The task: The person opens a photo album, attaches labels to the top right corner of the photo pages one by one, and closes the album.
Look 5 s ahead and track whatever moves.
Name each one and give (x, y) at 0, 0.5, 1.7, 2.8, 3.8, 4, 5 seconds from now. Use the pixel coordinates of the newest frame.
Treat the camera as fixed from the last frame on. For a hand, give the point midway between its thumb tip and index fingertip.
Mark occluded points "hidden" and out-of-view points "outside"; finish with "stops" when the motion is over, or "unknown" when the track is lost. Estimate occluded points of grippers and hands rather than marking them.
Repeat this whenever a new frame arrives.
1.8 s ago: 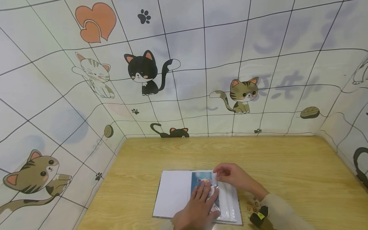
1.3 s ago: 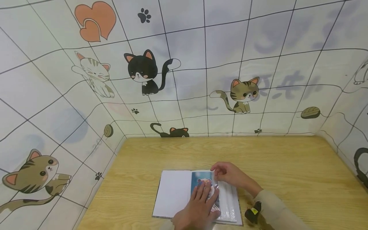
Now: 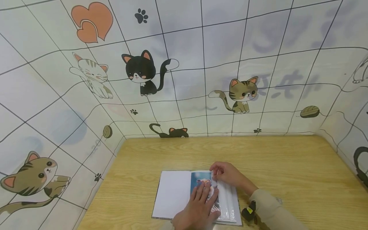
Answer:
right hand: (214, 174) (214, 174) (214, 174) (213, 172) (215, 171) (215, 171) (222, 176)

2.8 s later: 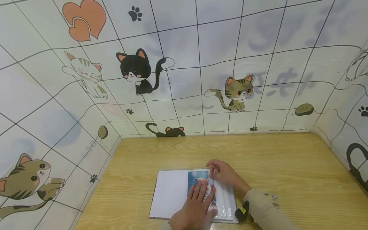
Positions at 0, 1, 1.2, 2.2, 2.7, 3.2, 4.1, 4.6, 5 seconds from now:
right hand: (210, 170) (211, 170) (212, 169) (219, 174) (223, 182) stops

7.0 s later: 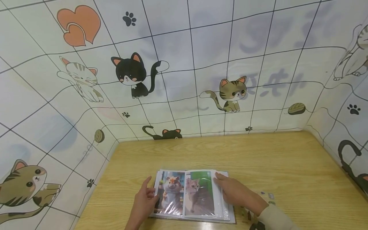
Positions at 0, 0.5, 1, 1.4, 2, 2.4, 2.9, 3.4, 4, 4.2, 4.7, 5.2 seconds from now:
left hand: (157, 187) (158, 188) (160, 189) (168, 189) (189, 190) (200, 193) (219, 200) (240, 214) (254, 229) stops
right hand: (221, 184) (221, 185) (221, 184) (222, 182) (222, 179) (231, 181) (244, 189) (249, 193) stops

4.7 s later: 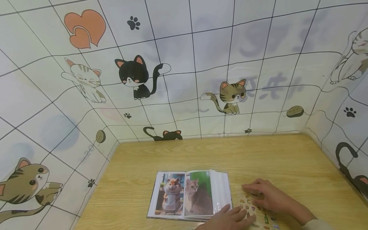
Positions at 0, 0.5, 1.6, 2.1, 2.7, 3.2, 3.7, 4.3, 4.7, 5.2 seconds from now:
clear sticker sheet: (258, 212) (258, 212) (259, 210) (259, 209) (260, 207) (257, 206) (254, 207) (250, 207) (250, 207) (247, 208)
left hand: (255, 229) (256, 229) (256, 222) (244, 197) (240, 189) (239, 184) (236, 182) (234, 182) stops
right hand: (248, 195) (248, 195) (250, 190) (252, 185) (252, 182) (249, 180) (246, 182) (245, 180) (244, 185) (241, 188)

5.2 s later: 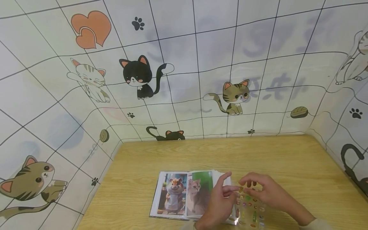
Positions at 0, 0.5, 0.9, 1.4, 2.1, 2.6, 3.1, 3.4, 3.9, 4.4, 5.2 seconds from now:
clear sticker sheet: (250, 208) (249, 209) (249, 209) (250, 209) (248, 208) (249, 208) (251, 207) (253, 206) (256, 207) (259, 207) (266, 208)
right hand: (244, 188) (244, 189) (244, 188) (244, 189) (244, 190) (245, 190) (248, 187) stops

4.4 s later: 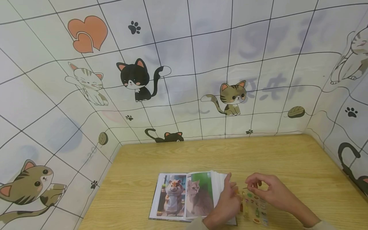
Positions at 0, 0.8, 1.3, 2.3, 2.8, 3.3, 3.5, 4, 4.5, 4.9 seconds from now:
small orange-brown sticker: (246, 188) (245, 187) (241, 186) (229, 186) (217, 186) (197, 180) (191, 179) (183, 177) stops
left hand: (238, 185) (241, 184) (225, 183) (200, 191) (199, 194) stops
right hand: (250, 187) (249, 187) (246, 187) (233, 187) (220, 186) (199, 179) (193, 177) (187, 176) stops

